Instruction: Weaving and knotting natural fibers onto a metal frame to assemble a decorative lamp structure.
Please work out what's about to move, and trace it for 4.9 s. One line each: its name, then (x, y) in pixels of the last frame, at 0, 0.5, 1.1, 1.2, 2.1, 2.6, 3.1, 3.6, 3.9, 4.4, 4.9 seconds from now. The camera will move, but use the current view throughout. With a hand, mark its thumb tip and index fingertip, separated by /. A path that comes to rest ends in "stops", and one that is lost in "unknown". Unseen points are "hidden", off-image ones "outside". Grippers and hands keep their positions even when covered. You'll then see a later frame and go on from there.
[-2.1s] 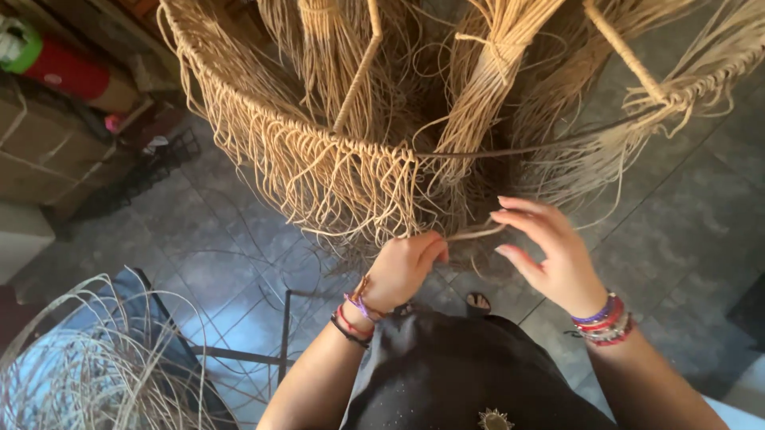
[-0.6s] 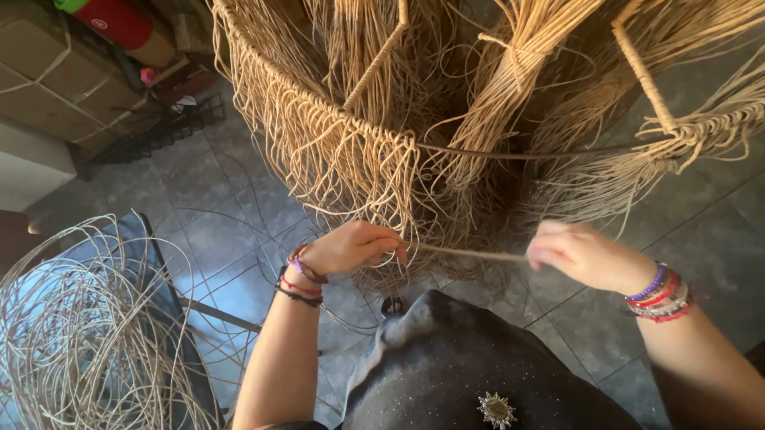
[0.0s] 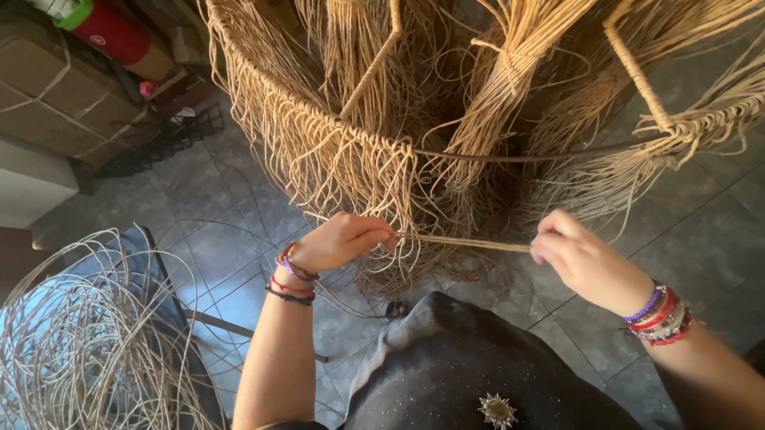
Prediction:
long tan fiber strand: (471, 242) (475, 230) (484, 227) (490, 224) (476, 165) (537, 188) (554, 170) (539, 184) (541, 184) (532, 194) (529, 202)
left hand: (387, 233)/(393, 250) (391, 229)/(398, 243) (407, 244)/(418, 246) (420, 244)/(428, 225) (500, 193)/(505, 159) (528, 222)/(520, 228) (551, 156)/(542, 140) (535, 212)/(538, 200) (533, 228)/(524, 227) (543, 221)/(538, 238) (530, 260)/(519, 277)
right hand: (536, 254)/(541, 260) (544, 234)/(544, 246) (561, 222)/(545, 216) (568, 212)/(552, 208) (531, 153)/(531, 155) (544, 216)/(530, 202) (555, 184)/(562, 174) (537, 196)/(531, 194) (545, 200)/(539, 203) (545, 209)/(545, 207) (554, 204)/(546, 198)

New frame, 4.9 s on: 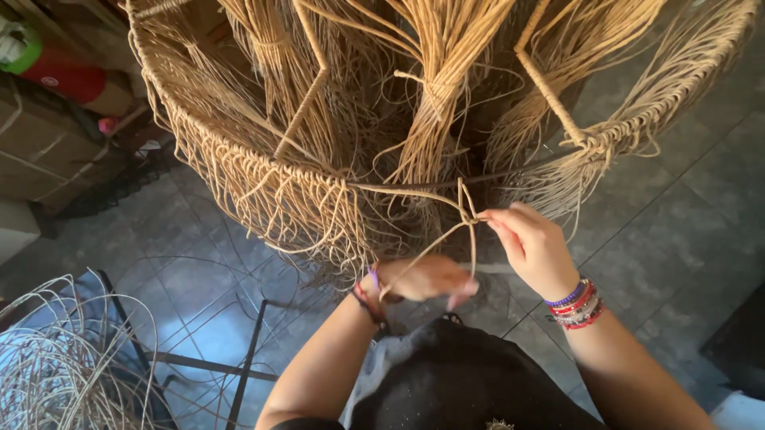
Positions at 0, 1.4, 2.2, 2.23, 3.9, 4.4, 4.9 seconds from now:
long tan fiber strand: (469, 220) (459, 216) (464, 219) (465, 219) (430, 194) (425, 198) (345, 193)
left hand: (474, 276)/(468, 293) (466, 243)/(452, 254) (444, 253)/(438, 262) (426, 260)/(421, 273) (387, 193)/(388, 215) (400, 236)/(414, 273) (327, 217)/(346, 242)
right hand: (490, 221)/(483, 215) (479, 226)/(472, 219) (480, 225)/(473, 225) (480, 225)/(471, 227) (443, 246)/(451, 260) (453, 196)/(451, 173) (459, 185)/(467, 176)

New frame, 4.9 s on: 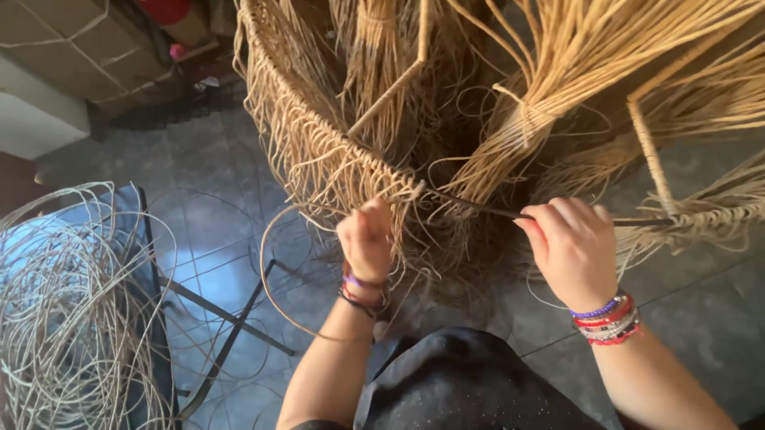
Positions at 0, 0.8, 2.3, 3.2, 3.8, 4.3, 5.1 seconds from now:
long tan fiber strand: (404, 198) (435, 220) stops
long tan fiber strand: hidden hidden (90, 275) (16, 313) outside (56, 329) (249, 356)
left hand: (373, 213)/(382, 242) (241, 313)/(254, 301) outside outside outside outside (181, 327)/(220, 316)
right hand: (515, 221)/(525, 215) (293, 351)/(265, 328) (145, 257)/(163, 265) (84, 286)/(93, 289) (45, 315)/(60, 325) (122, 317)/(126, 327) (277, 352)/(271, 357)

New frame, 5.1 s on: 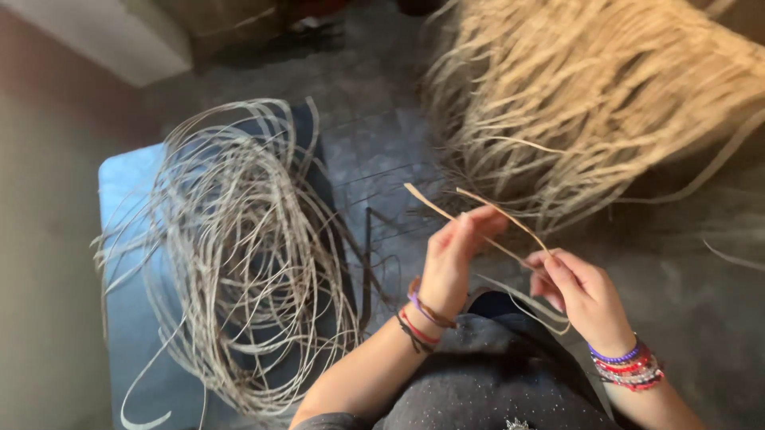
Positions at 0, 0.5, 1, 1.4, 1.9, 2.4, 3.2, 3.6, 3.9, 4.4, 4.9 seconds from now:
long tan fiber strand: (526, 260) (662, 302) outside outside outside (756, 277) (757, 228) outside (757, 196) outside outside
left hand: (471, 221)/(498, 216) (685, 303)/(681, 307) (754, 346)/(755, 352) outside (751, 327)/(760, 284) (718, 293)/(726, 244) (705, 222)/(687, 225) (743, 212)/(724, 215) (727, 187)/(696, 193) outside outside
right hand: (546, 261)/(524, 270) (664, 328)/(650, 328) outside outside outside outside outside outside outside outside outside

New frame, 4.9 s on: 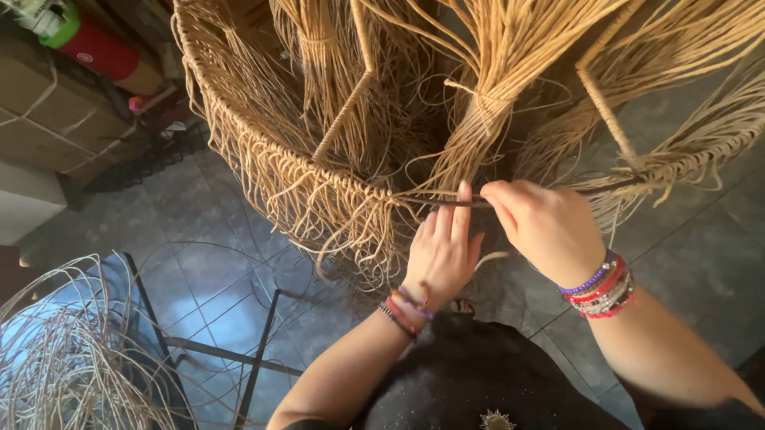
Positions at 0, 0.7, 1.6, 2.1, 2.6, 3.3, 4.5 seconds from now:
long tan fiber strand: (454, 198) (524, 228) (492, 234) (490, 245) (487, 242) (484, 239) (465, 226)
left hand: (478, 231)/(466, 190) (515, 209)/(513, 203) (466, 264)/(483, 262) (499, 302)/(496, 305) (486, 287)/(481, 306) (482, 292)/(475, 308) (478, 255)/(470, 283)
right hand: (491, 199)/(490, 196) (511, 251)/(514, 240) (506, 250)/(507, 238) (502, 246)/(493, 238) (500, 241)/(505, 241) (501, 240)/(497, 241) (481, 239)/(481, 239)

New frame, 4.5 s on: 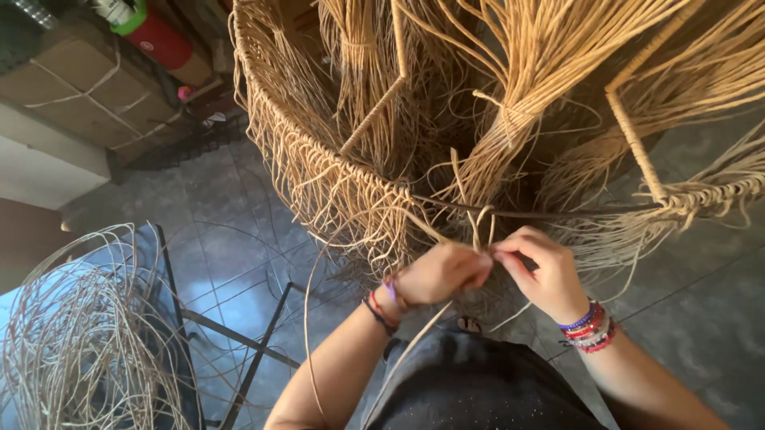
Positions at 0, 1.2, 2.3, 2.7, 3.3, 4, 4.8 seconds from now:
long tan fiber strand: (479, 236) (474, 228) (472, 231) (466, 234) (395, 205) (383, 251) hidden
left hand: (489, 266)/(478, 294) (431, 140)/(437, 171) (447, 264)/(457, 298) (437, 267)/(441, 304) (382, 239)/(392, 256) (331, 308)/(333, 310) (112, 423)/(119, 423)
right hand: (493, 251)/(493, 251) (486, 250)/(489, 283) (468, 291)/(460, 270) (489, 225)/(499, 216) (469, 221)/(509, 222) (367, 333)/(340, 306) (142, 421)/(98, 415)

